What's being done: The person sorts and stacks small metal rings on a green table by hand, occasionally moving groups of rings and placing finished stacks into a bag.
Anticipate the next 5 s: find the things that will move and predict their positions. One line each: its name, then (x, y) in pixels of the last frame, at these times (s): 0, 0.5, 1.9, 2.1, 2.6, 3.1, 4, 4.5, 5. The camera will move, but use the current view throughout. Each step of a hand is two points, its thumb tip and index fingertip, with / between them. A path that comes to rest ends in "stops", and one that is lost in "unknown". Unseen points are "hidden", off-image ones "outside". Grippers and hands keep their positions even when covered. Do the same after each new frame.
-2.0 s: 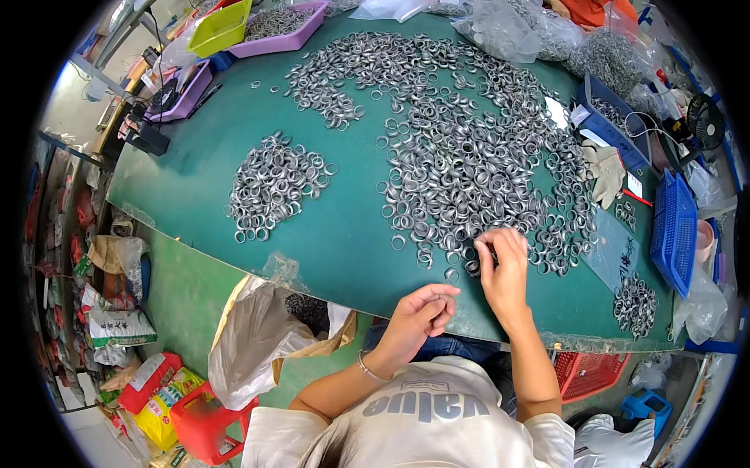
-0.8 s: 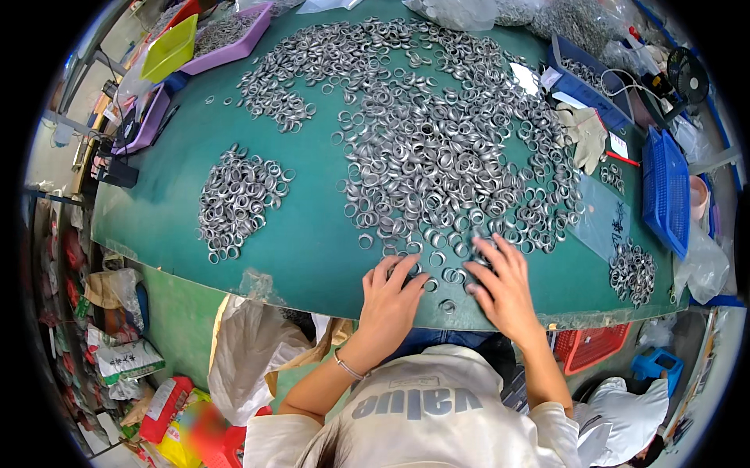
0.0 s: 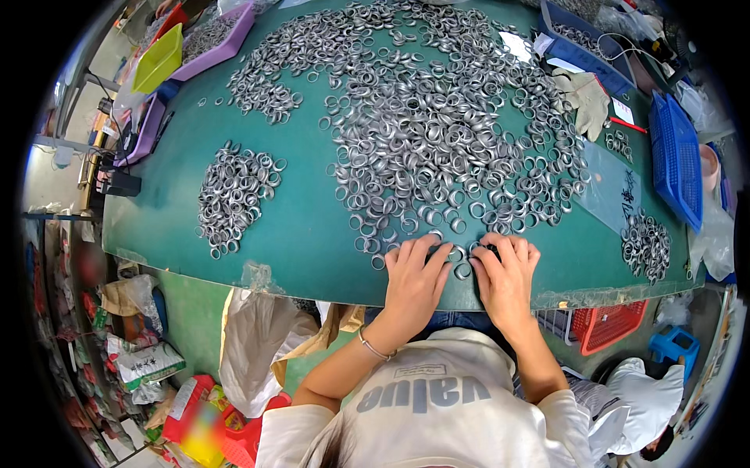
left hand: (443, 269)/(448, 253) (425, 275)/(428, 263) (432, 283)/(435, 268) (435, 288)/(437, 270) (391, 277)/(388, 264) (431, 261)/(434, 238) (417, 281)/(426, 269) stops
right hand: (478, 264)/(478, 251) (489, 277)/(493, 268) (493, 277)/(500, 264) (493, 280)/(501, 265) (484, 277)/(486, 263) (490, 270)/(475, 253) (502, 272)/(501, 260) (509, 277)/(510, 264) (528, 255)/(530, 251)

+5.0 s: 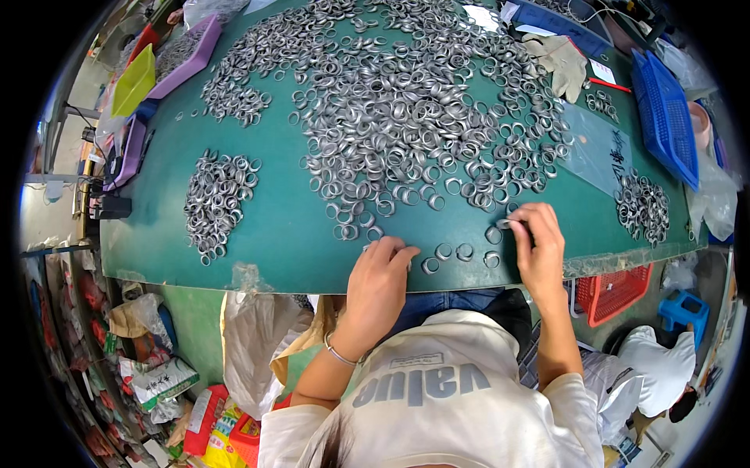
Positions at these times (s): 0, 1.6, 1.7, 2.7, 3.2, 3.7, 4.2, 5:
silver metal ring: (504, 223) (531, 245) (532, 245) (524, 287) (544, 243) stops
left hand: (402, 265)/(414, 252) (405, 268)/(404, 253) (406, 267)/(405, 252) (510, 300)/(520, 265) (477, 280)/(487, 252) (482, 257)/(491, 237) (446, 268)/(446, 242) (421, 247)/(425, 229)
right hand: (514, 226)/(516, 221) (528, 257)/(539, 241) (530, 256)/(540, 242) (515, 298)/(532, 280) (516, 273)/(527, 256) (521, 246)/(527, 238) (469, 270)/(470, 254) (473, 250)/(476, 240)

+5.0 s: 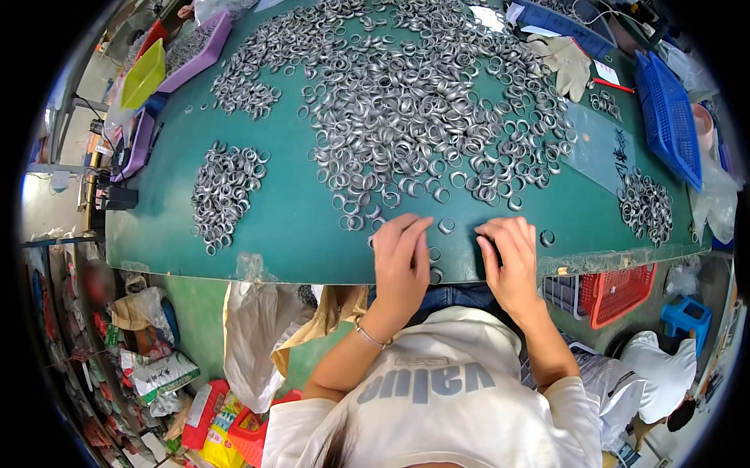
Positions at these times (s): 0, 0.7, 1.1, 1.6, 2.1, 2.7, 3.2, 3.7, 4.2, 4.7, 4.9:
handful of stacked metal rings: hidden hidden hidden hidden hidden hidden hidden hidden (428, 270) (416, 276) (402, 290)
silver metal ring: (446, 226) (446, 226) (446, 226) (462, 241) (458, 261) (462, 251) (467, 231) stops
silver metal ring: hidden hidden hidden hidden (462, 245) (462, 245) (462, 245) (461, 249) (451, 265) (441, 266) hidden
left hand: (426, 240)/(431, 221) (429, 267)/(430, 258) (429, 258)/(432, 243) (418, 258)/(422, 231) (451, 275)/(457, 250) (431, 272)/(432, 249) (413, 258)/(408, 247) (417, 258)/(410, 247) (415, 269)/(431, 258) (409, 263)/(428, 255) (404, 269)/(420, 257)
right hand: (478, 244)/(481, 233) (457, 276)/(460, 265) (464, 240)/(466, 227) (466, 249)/(469, 244) (465, 271)/(457, 261) (470, 265)/(471, 255) (485, 244)/(480, 231) (466, 264)/(466, 247) (469, 256)/(453, 265) (442, 275)/(445, 259) (433, 247)/(436, 235)

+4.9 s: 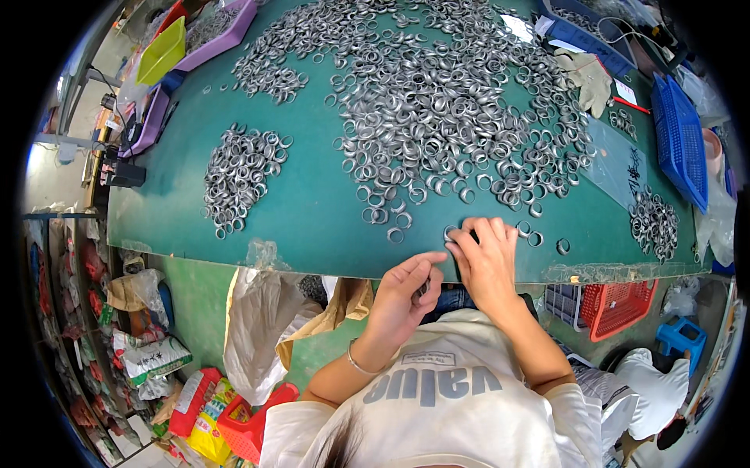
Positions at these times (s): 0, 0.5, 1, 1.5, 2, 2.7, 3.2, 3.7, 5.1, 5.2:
handful of stacked metal rings: (422, 288) (445, 268) (460, 259) (478, 271) (484, 272) (508, 271) (500, 272) (499, 247) (478, 267) (477, 265)
silver metal ring: (491, 233) (491, 233) (480, 258) hidden hidden hidden hidden hidden hidden hidden
silver metal ring: hidden hidden hidden (537, 210) (537, 210) (537, 210) (537, 210) (543, 234) hidden hidden
left hand: (426, 266)/(442, 256) (458, 265)/(466, 263) (467, 251)/(479, 239) (490, 246)/(498, 234) (494, 247)/(508, 244) (518, 257)/(531, 251) (515, 246)/(528, 247) (521, 250)/(522, 225) (490, 238)/(502, 234) (491, 238)/(497, 227)
right hand: (454, 246)/(458, 234) (482, 259)/(483, 250) (483, 262)/(485, 256) (510, 259)/(515, 246) (531, 250)/(538, 236) (561, 257)/(568, 251) (541, 229)/(547, 218) (556, 233)/(543, 235) (518, 212)/(523, 204) (526, 214)/(527, 211)

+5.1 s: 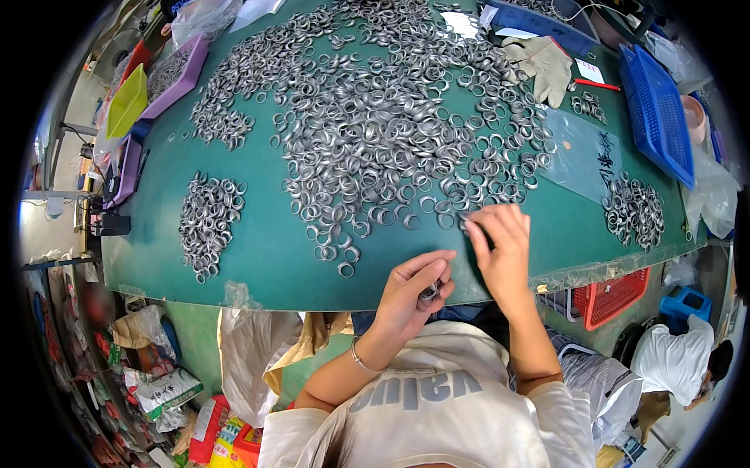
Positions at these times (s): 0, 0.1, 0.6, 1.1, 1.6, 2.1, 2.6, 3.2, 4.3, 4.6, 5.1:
handful of stacked metal rings: (429, 291) (429, 289) (426, 286) (426, 280) (429, 288) (426, 296) (430, 305) (432, 310) (428, 303) (431, 281) (429, 288)
silver metal ring: (465, 225) (465, 225) (465, 225) (460, 267) (466, 280) (466, 286) (473, 294) (470, 303) hidden hidden hidden
silver metal ring: hidden hidden hidden (472, 230) (472, 230) (472, 230) (472, 230) (472, 230) (474, 232) (455, 271) hidden
left hand: (438, 262)/(453, 254) (439, 261)/(448, 247) (432, 269)/(447, 259) (444, 267)/(456, 252) (451, 281)/(464, 267) (450, 286)/(464, 277) (454, 293)/(469, 291) (456, 294)/(470, 302) (442, 274)/(455, 262) (451, 272)/(458, 255) (440, 263)/(451, 250)
right hand: (469, 228)/(472, 219) (477, 230)/(477, 227) (470, 240)/(477, 223) (466, 281)/(462, 266) (465, 295)/(466, 279) (463, 299)/(472, 280) (459, 312)/(471, 276) (454, 319)/(465, 284) (478, 242)/(484, 235) (465, 273)/(460, 272) (480, 232)/(483, 228)

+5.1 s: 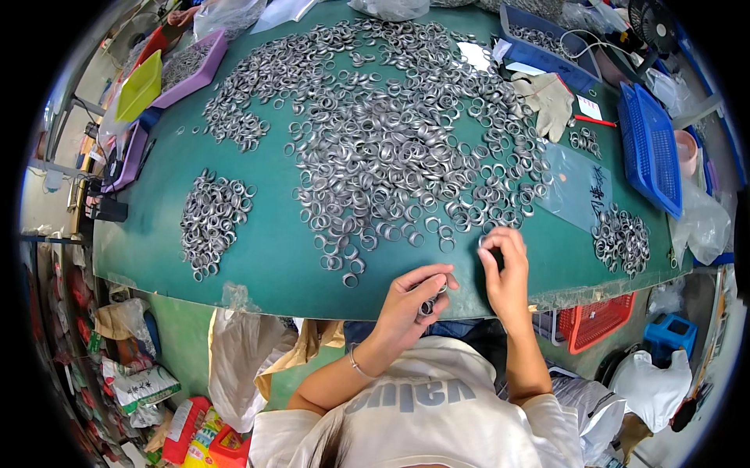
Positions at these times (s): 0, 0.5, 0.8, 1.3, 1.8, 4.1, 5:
handful of stacked metal rings: (430, 302) (433, 290) (371, 292) hidden hidden hidden hidden
left hand: (442, 279)/(452, 268) (451, 287)/(457, 270) (369, 261)/(378, 253) (223, 225)/(218, 213) (241, 227)/(223, 205) unknown
right hand: (480, 253)/(482, 249) (460, 282)/(456, 277) (449, 282)/(445, 276) (434, 285)/(430, 281) (444, 292)/(439, 288) unknown

